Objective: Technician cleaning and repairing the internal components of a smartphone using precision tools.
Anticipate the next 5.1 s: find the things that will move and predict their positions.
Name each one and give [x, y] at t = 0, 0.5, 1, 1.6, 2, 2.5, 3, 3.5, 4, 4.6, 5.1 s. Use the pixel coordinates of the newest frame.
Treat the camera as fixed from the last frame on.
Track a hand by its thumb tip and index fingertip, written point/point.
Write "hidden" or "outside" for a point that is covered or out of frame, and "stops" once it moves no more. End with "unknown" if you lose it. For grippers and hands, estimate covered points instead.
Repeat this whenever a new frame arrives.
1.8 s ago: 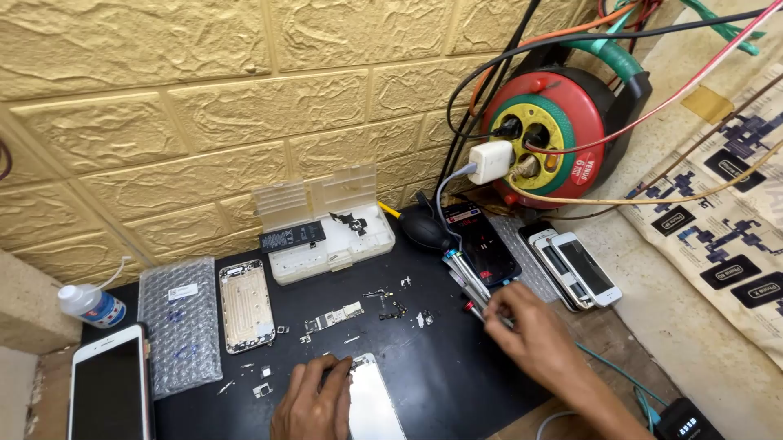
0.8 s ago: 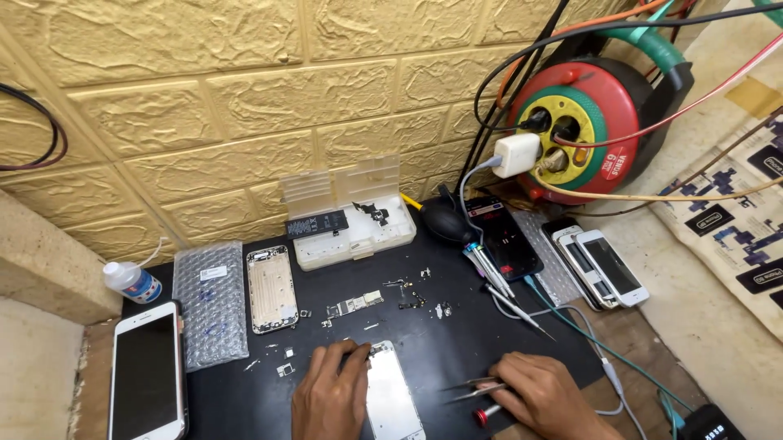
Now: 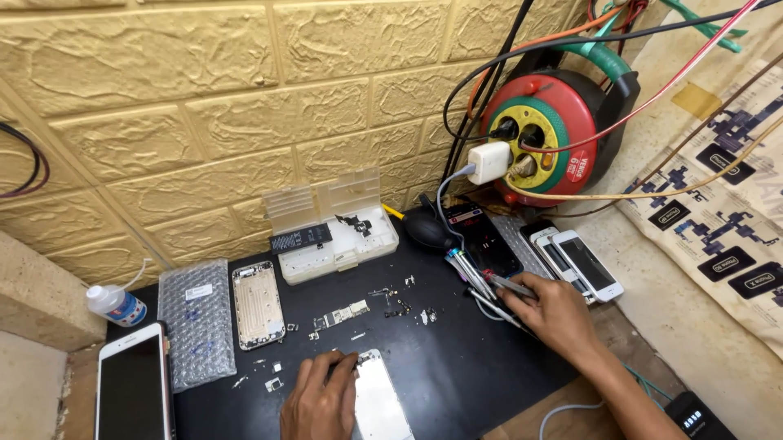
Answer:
metal tweezers: [511, 286] [481, 299] [391, 338] [390, 340] [389, 341] [388, 342] [388, 341] [389, 340] [389, 340] [389, 340] [385, 333]
red-capped precision screwdriver: [505, 295] [472, 298] stops
left hand: [350, 374]/[355, 354] [351, 376]/[355, 354] [352, 370]/[353, 353] [357, 362]/[354, 352] [356, 362]/[354, 352] [355, 363]/[354, 351] [356, 362]/[354, 353] [357, 362]/[354, 351] [360, 362]/[355, 350] [344, 364]/[354, 348] [353, 358]/[354, 347]
right hand: [500, 293]/[507, 294] [482, 315]/[487, 307] [411, 340]/[393, 333] [398, 342]/[397, 336] [398, 343]/[394, 336] [396, 344]/[394, 336] [396, 343]/[395, 339] [397, 343]/[393, 336] [396, 344]/[394, 337] [398, 340]/[397, 334] [395, 331]/[395, 328]

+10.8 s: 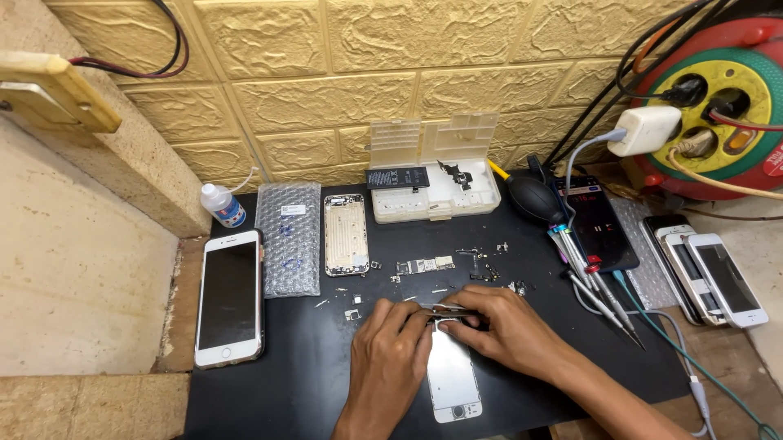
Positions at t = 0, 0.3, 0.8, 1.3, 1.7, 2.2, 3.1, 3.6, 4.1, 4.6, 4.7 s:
left hand: [429, 324]/[429, 315] [428, 324]/[428, 316] [429, 328]/[429, 313] [429, 329]/[428, 313] [437, 342]/[432, 321] [431, 338]/[423, 317] [421, 307]/[423, 307] stops

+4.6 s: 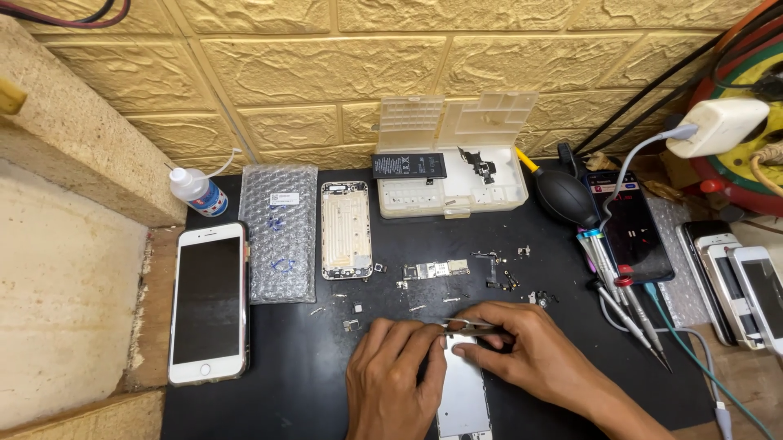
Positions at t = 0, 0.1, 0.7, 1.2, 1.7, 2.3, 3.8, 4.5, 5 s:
white phone screen assembly with metal backplate: [462, 390] [463, 391] [462, 391] [463, 395] [470, 403] [471, 400] [472, 403] [466, 401] [459, 399]
metal tweezers: [470, 325] [468, 325] [468, 323] [485, 341] [610, 321] [672, 336] outside stops
left hand: [437, 336]/[440, 333] [438, 335]/[441, 334] [438, 338]/[440, 333] [424, 341]/[432, 326] [451, 359]/[450, 329] [458, 363]/[451, 330] [455, 365]/[451, 332] [465, 383]/[453, 343] [401, 423]/[403, 381]
right hand: [454, 350]/[449, 335] [454, 346]/[451, 335] [454, 347]/[454, 335] [464, 348]/[456, 330] [601, 324]/[591, 309] [644, 333]/[653, 323] [632, 359]/[634, 335] [452, 426]/[479, 358] [459, 436]/[479, 372]

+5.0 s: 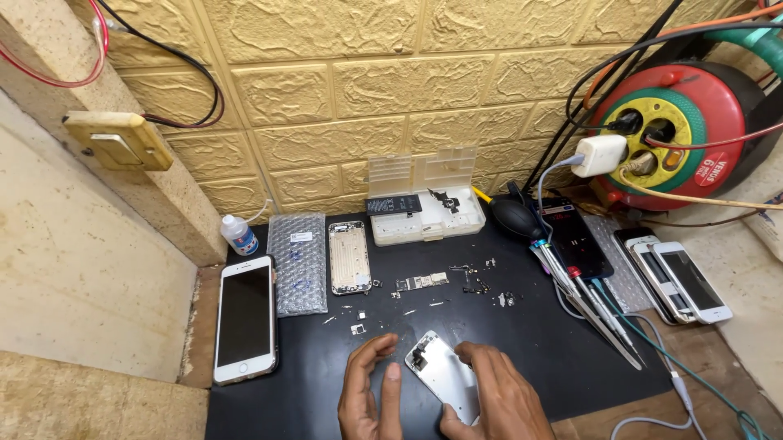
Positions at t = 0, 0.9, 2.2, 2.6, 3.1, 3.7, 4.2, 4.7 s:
white phone screen assembly with metal backplate: [445, 378] [454, 391] [469, 405] [468, 407] [467, 406] stops
left hand: [392, 367]/[392, 341] [461, 370]/[453, 328] [482, 402]/[479, 352] [483, 407]/[479, 353] [481, 406]/[477, 350] [484, 402]/[472, 347] [484, 400]/[469, 344] [482, 398]/[464, 339]
right hand: [449, 410]/[458, 353] [498, 384]/[492, 378] [482, 373]/[485, 393] [477, 382]/[486, 394] [480, 383]/[488, 392] [484, 392]/[486, 395] [484, 391]/[485, 391] [474, 384]/[474, 377]

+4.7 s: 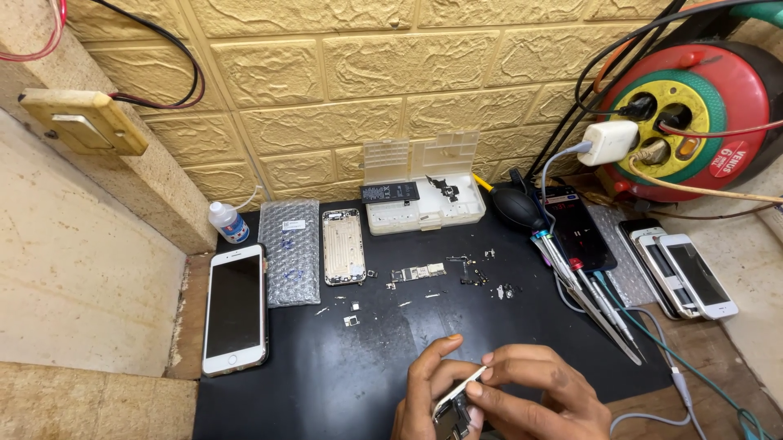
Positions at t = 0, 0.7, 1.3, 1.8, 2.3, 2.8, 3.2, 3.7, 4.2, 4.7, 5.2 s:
right hand: [469, 389]/[469, 383] [469, 392]/[468, 389] [469, 389]/[465, 386] [471, 387]/[472, 387] [474, 396]/[472, 396] [472, 393]/[471, 396] [472, 388]/[471, 394] [471, 385]/[470, 391] [468, 382]/[469, 387] [470, 383]/[471, 385] [470, 380]/[478, 369]

